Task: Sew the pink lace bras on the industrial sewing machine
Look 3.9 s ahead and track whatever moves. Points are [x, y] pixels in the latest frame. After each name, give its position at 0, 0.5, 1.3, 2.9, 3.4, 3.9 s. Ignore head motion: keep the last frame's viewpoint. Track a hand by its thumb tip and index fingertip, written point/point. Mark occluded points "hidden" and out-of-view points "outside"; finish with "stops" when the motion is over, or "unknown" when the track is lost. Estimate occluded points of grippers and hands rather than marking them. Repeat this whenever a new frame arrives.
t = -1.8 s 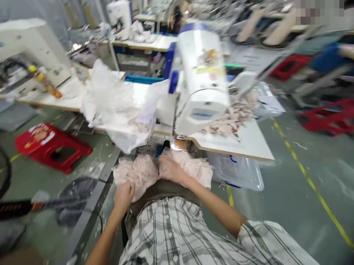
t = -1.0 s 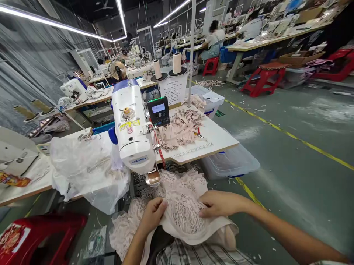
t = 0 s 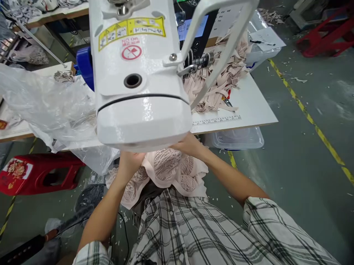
pink lace bra: [165, 165] [161, 166] [180, 170] hidden [155, 167] [155, 167]
left hand: [147, 146]/[147, 148] [143, 147]/[142, 150] [166, 188]/[172, 176] unknown
right hand: [162, 144]/[167, 147] [171, 174]/[164, 170] [195, 184]/[192, 189] unknown

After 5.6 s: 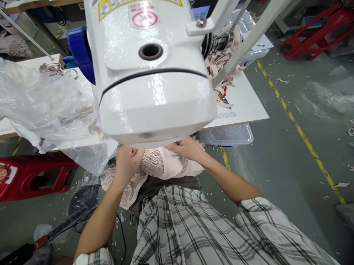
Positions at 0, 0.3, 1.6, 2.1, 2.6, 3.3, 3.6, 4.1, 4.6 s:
pink lace bra: [163, 162] [168, 161] [177, 169] [198, 155] stops
pink lace bra: hidden hidden [131, 180] [130, 179] [164, 201] [217, 205] [176, 183] [168, 163] [163, 162]
left hand: [142, 148]/[131, 159] [146, 164]/[134, 152] [171, 179]/[169, 167] [127, 194]/[123, 201] [162, 211]/[157, 224] [197, 185]/[182, 195] [170, 167]/[160, 176] [149, 146]/[138, 157] [143, 148]/[130, 158]
right hand: [162, 145]/[172, 149] [174, 145]/[184, 152] unknown

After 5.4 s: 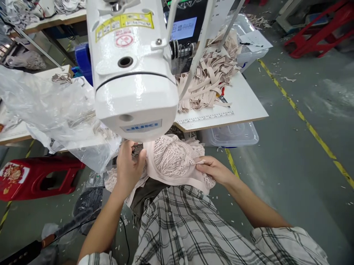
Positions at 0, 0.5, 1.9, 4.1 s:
pink lace bra: [173, 160] [171, 190] [168, 186] [168, 186]
left hand: [142, 149]/[137, 143] [146, 184]/[145, 188] unknown
right hand: [195, 167]/[189, 171] [179, 181]/[181, 182] [233, 126]/[204, 136] unknown

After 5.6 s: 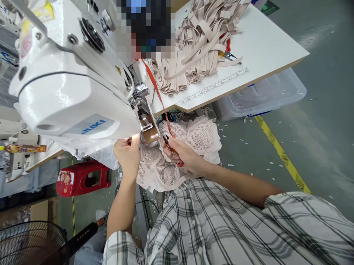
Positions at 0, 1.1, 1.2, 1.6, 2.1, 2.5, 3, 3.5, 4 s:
thread snips on red cord: [169, 145] [173, 144] [187, 150] [171, 144] [188, 146] [188, 117] hidden hidden hidden
left hand: [138, 132]/[138, 146] [152, 150]/[153, 142] [159, 153]/[163, 147] [149, 139]/[149, 144] [147, 136]/[150, 145] [142, 133]/[145, 140] [143, 132]/[146, 141] [144, 130]/[145, 137] [145, 131]/[143, 135]
right hand: [168, 139]/[163, 148] [165, 147]/[171, 151] [182, 153]/[189, 158] [171, 133]/[169, 146] [176, 129]/[175, 132] [201, 129]/[202, 123] [198, 131]/[197, 126] [181, 129]/[179, 126] [150, 128]/[144, 130]

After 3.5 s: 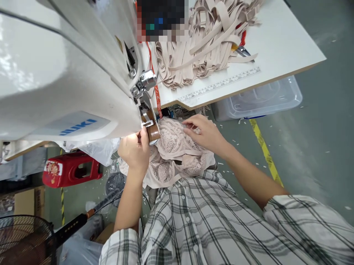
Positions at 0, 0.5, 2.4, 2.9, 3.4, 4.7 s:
pink lace bra: [176, 169] [176, 169] [193, 159] [211, 188] [233, 217] [154, 151]
right hand: [184, 129]/[180, 125] [149, 126]/[143, 128] [174, 172]/[166, 160] [205, 210]/[208, 199] [224, 218]/[205, 163] [158, 138]/[157, 132]

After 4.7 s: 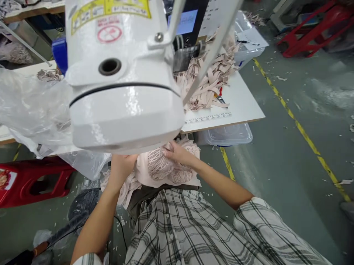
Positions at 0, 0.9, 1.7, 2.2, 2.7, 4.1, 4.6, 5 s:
pink lace bra: [159, 166] [172, 160] [157, 163] [153, 164] [152, 163] [158, 168] [157, 166] [162, 162]
left hand: [138, 149]/[134, 157] [140, 163]/[139, 157] [144, 149]/[133, 157] [137, 145]/[131, 147] [134, 144]/[127, 148] [143, 150]/[136, 163] [139, 147]/[138, 149] unknown
right hand: [161, 155]/[157, 148] [191, 166]/[185, 167] [159, 151]/[166, 155] [156, 146]/[161, 145] [173, 141]/[160, 143] [152, 151]/[172, 153] [154, 148]/[165, 151] [169, 151]/[178, 156]

